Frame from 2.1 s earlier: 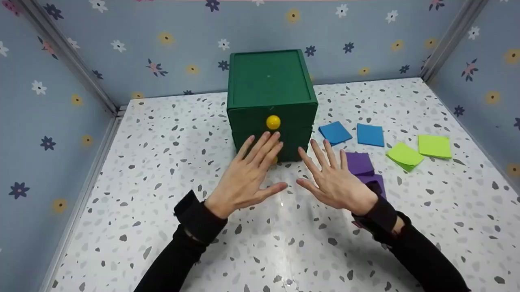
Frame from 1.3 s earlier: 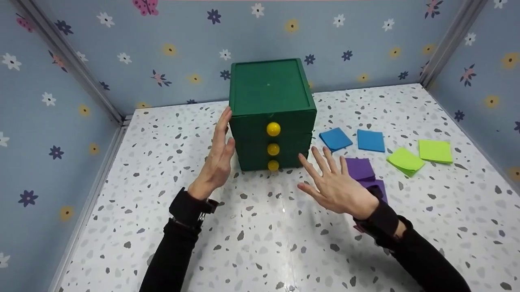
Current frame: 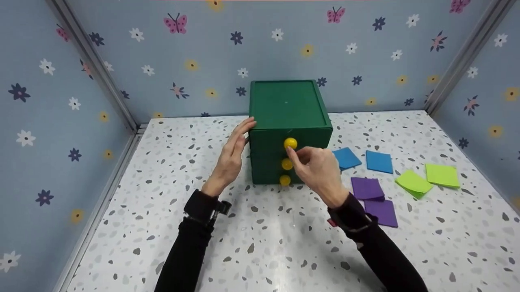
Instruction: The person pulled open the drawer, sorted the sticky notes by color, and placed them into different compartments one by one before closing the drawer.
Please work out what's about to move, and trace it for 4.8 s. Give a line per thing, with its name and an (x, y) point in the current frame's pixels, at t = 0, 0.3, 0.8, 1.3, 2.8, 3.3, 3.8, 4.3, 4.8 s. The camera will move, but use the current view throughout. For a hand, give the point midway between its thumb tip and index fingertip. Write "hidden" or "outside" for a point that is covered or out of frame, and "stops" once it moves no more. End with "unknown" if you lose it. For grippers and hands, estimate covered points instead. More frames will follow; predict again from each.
green drawer with yellow knob: (290, 139) (290, 137) (290, 138) (291, 141) (292, 168) stops
right hand: (285, 153) (281, 147) (281, 148) (282, 152) (292, 180) (303, 184) (360, 127) (346, 137) (332, 157)

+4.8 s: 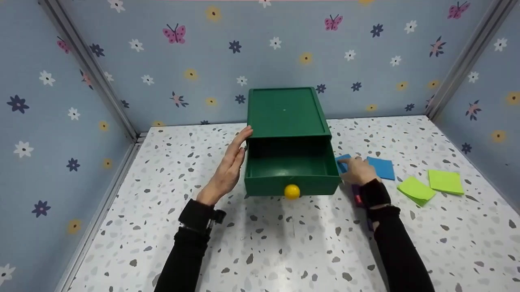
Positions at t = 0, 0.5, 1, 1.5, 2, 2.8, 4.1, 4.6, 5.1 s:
blue sticky note pad: (344, 164) (342, 166) (341, 169) (344, 166) (349, 164) (357, 158) (330, 147) (317, 154) (308, 156)
right hand: (333, 164) (333, 164) (328, 171) (335, 166) (339, 164) (344, 158) (326, 151) (313, 159) (305, 163)

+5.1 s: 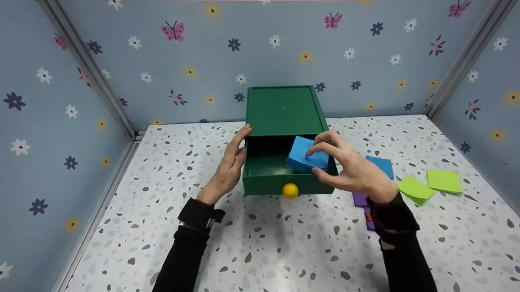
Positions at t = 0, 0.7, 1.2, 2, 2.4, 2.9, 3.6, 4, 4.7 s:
blue sticky note pad: (307, 155) (303, 157) (307, 168) stops
right hand: (304, 161) (299, 161) (299, 162) (327, 145) (337, 139) (345, 134) (347, 148) (352, 156) (352, 172)

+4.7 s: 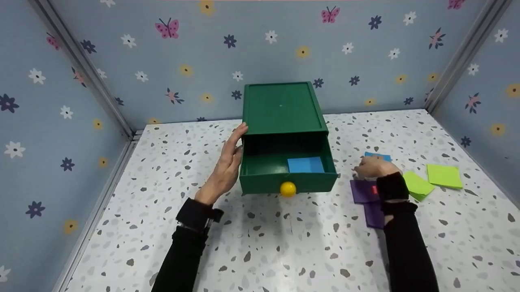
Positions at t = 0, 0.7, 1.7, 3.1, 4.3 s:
blue sticky note pad: (378, 158) (382, 159) (382, 159) (377, 160) (375, 142)
right hand: (351, 168) (350, 169) (353, 171) (363, 159) (366, 138)

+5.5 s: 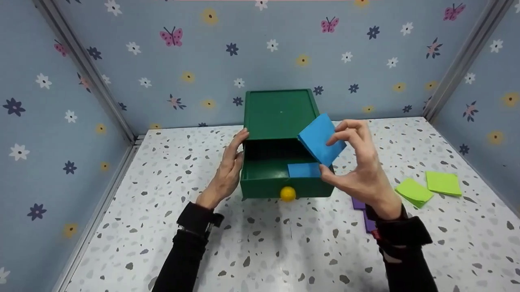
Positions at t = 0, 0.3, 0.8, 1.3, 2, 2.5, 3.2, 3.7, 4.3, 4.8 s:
blue sticky note pad: (322, 140) (305, 146) (293, 153) (290, 154) (289, 158) (287, 171) (284, 168) stops
right hand: (319, 152) (302, 158) (290, 165) (288, 166) (288, 168) (287, 169) (286, 174) (285, 174) (286, 174) (291, 176)

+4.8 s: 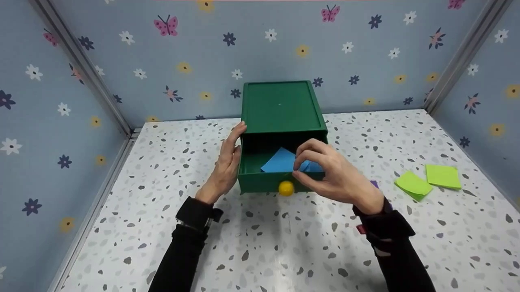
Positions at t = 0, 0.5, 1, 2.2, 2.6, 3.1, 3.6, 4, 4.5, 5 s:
right hand: (290, 170) (288, 173) (285, 175) (298, 169) (311, 164) (341, 147) (338, 152) (338, 160) (340, 170) (311, 197)

